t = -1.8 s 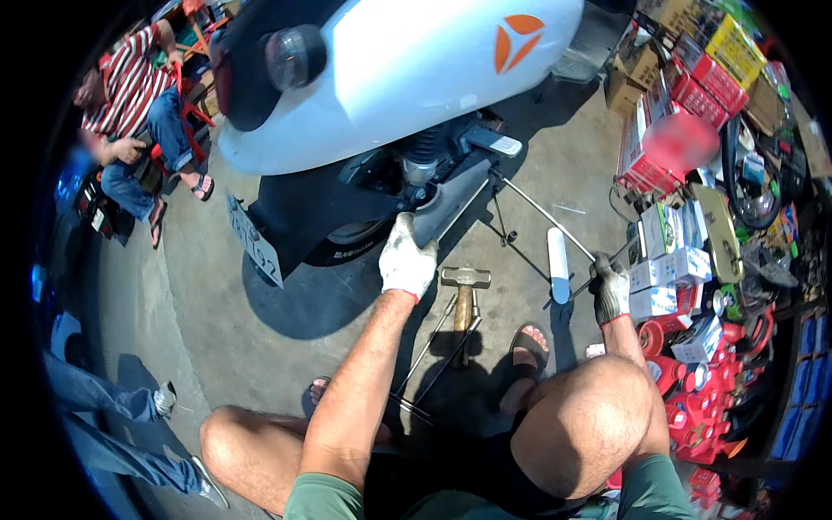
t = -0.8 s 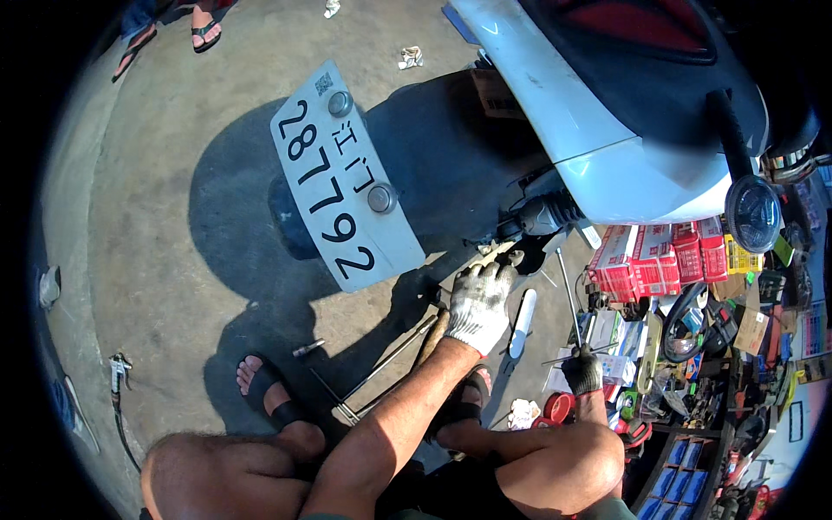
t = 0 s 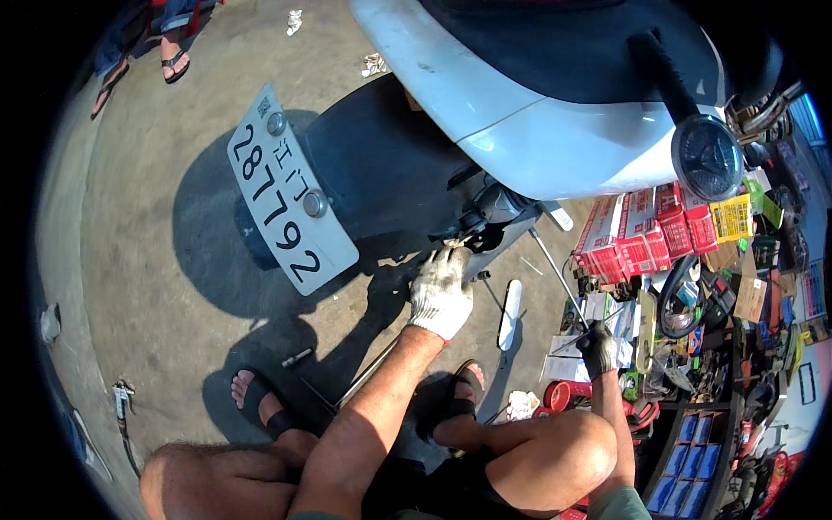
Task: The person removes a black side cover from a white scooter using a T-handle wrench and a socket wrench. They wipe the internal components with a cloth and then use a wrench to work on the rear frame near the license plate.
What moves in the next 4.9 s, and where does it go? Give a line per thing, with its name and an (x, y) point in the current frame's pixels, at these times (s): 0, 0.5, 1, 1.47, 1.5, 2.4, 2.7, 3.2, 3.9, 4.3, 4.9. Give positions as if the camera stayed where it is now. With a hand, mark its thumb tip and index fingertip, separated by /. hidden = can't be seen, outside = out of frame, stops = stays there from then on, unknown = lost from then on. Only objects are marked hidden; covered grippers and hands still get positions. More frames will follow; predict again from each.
long steel T-handle wrench: (563, 283) (558, 282) (554, 282) (560, 284) (558, 284) (552, 282) (551, 282) (555, 283) (532, 317) (523, 320) (518, 315)
left hand: (465, 282)/(464, 251) (460, 277)/(460, 247) (458, 278)/(457, 248) (465, 278)/(462, 249) (464, 278)/(461, 249) (460, 277)/(456, 247) (461, 277)/(457, 246) (462, 277)/(458, 246) (455, 267)/(448, 239) (456, 268)/(447, 238) (460, 281)/(451, 250)
right hand: (600, 318)/(590, 322) (589, 323)/(584, 317) (580, 327)/(569, 327) (581, 331)/(581, 324) (581, 330)/(580, 324) (579, 330)/(577, 320) (580, 329)/(577, 324) (582, 329)/(576, 326) (577, 362)/(571, 368) (565, 361)/(557, 367) (560, 356)/(551, 364)

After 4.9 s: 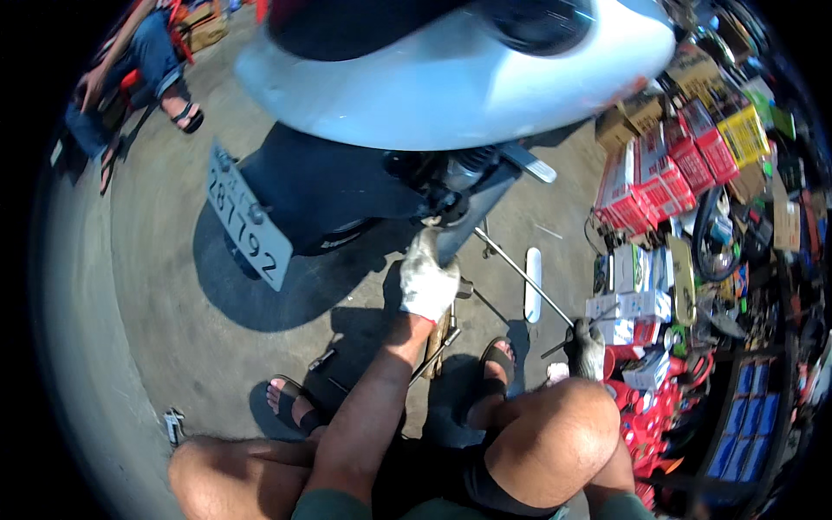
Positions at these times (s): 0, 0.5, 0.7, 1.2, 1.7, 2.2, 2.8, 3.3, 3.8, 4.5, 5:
left hand: (451, 258)/(435, 229) (453, 258)/(443, 232) (449, 255)/(439, 226) (451, 251)/(440, 227) (447, 253)/(406, 240) (516, 295)/(515, 296) (531, 292)/(534, 302) (543, 293)/(545, 307) (533, 285)/(532, 298) (526, 280)/(527, 293) (526, 282)/(528, 295)
right hand: (582, 318)/(576, 328) (582, 320)/(576, 318) (580, 320)/(575, 321) (578, 322)/(572, 319) (588, 312)/(583, 317) (565, 316)/(555, 322) (547, 345)/(548, 336) (562, 343)/(548, 338) (565, 348)/(552, 337) (573, 343)/(559, 331) (560, 322)/(542, 329)

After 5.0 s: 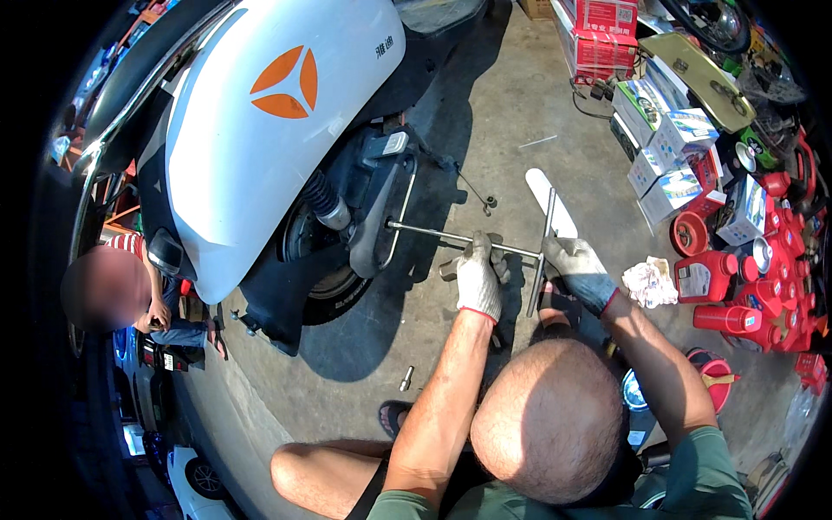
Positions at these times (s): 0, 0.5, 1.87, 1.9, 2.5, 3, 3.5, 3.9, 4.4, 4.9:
long steel T-handle wrench: (473, 242) (473, 240) (498, 184) (498, 183) (501, 167) (495, 175) stops
left hand: (480, 232)/(497, 239) (483, 230)/(500, 239) (504, 175)/(520, 185) (504, 174)/(520, 184) (523, 161)/(539, 170) (519, 167)/(533, 178) (519, 166)/(535, 176) (516, 167)/(533, 176) (513, 166)/(529, 175) (509, 169)/(525, 177)
right hand: (544, 245)/(544, 259) (558, 259)/(558, 247) (565, 203)/(568, 203) (565, 201)/(568, 200) (584, 174)/(566, 187) (566, 212)/(570, 213) (569, 184)/(565, 194) (564, 183)/(559, 187) (572, 181)/(577, 176) (578, 188)/(580, 166)

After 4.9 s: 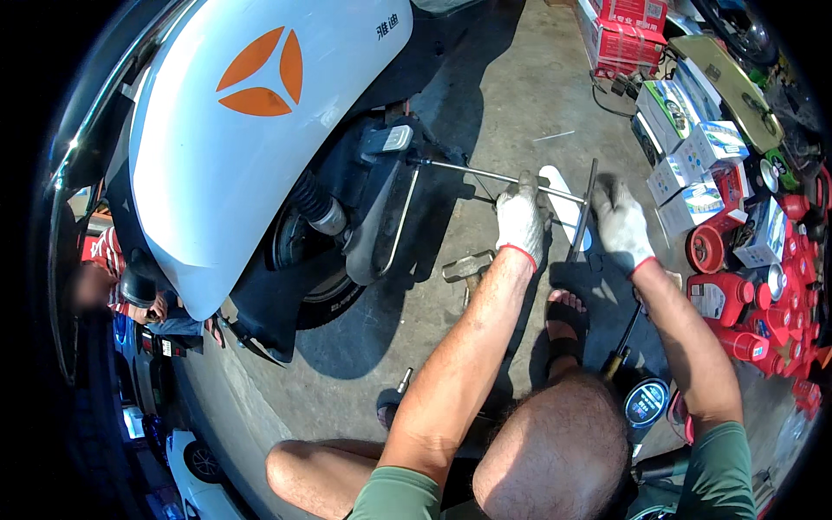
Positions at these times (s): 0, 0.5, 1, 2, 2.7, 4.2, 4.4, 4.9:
left hand: (526, 172)/(543, 182) (526, 171)/(541, 185) (519, 168)/(538, 178) (515, 171)/(528, 186) (515, 167)/(529, 181) (565, 208)/(558, 194) (596, 220)/(596, 201) (594, 206)/(591, 193)
right hand: (600, 198)/(604, 174) (595, 197)/(596, 196) (597, 195)/(595, 193) (581, 201)/(582, 196) (583, 194)/(580, 202) (564, 201)/(561, 192) (557, 206)/(556, 188) (560, 191)/(559, 185)

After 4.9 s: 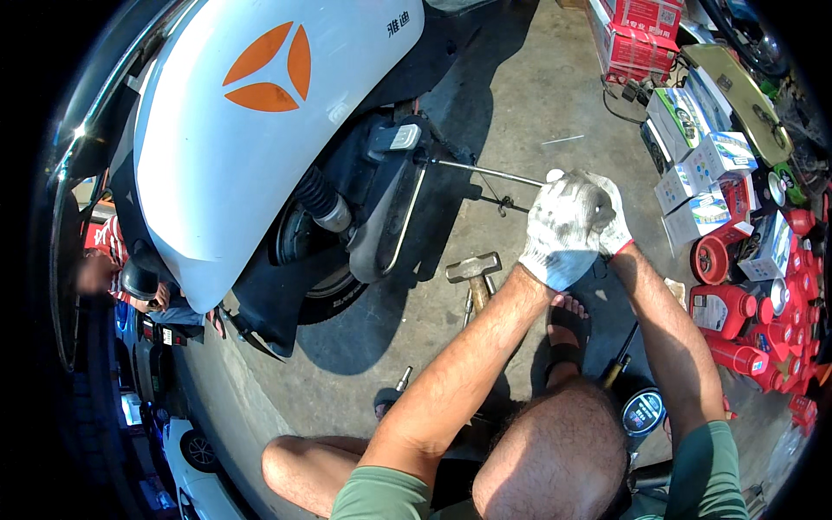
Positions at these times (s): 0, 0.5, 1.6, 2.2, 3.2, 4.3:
long steel T-handle wrench: (512, 177) (511, 175) (506, 192) (476, 262) stops
left hand: (603, 213)/(600, 200) (614, 191)/(605, 181) (576, 192)/(568, 189) (450, 246)/(457, 247) (484, 249)/(496, 250) (482, 250)/(497, 246)
right hand: (569, 196)/(568, 189) (582, 177)/(571, 172) (577, 220)/(566, 213) (545, 305)/(539, 289) (562, 276)/(559, 281) (554, 301)/(534, 268)

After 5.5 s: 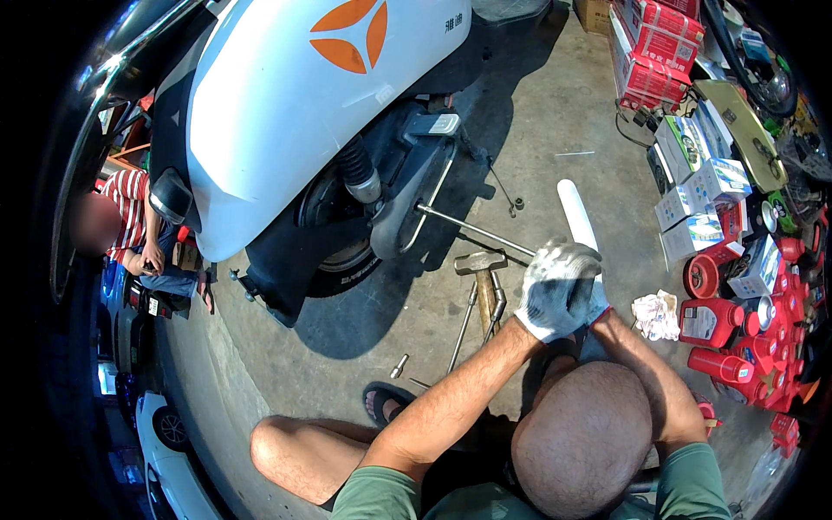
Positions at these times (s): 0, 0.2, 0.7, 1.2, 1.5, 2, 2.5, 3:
long steel T-handle wrench: (497, 239) (495, 239) (501, 241) (501, 245) (501, 245) (635, 253) (625, 246) (625, 246)
left hand: (593, 284)/(595, 270) (590, 272)/(592, 265) (590, 263)/(590, 263) (598, 246)/(582, 247) (596, 256)/(591, 247) (478, 279)/(463, 257) (484, 284)/(479, 257) (483, 313)/(478, 285)
right hand: (559, 259)/(552, 248) (559, 259)/(552, 248) (545, 260)/(540, 250) (545, 253)/(535, 244) (564, 256)/(544, 250) (647, 289)/(652, 280) (563, 236)/(556, 218) (512, 222)/(512, 218)

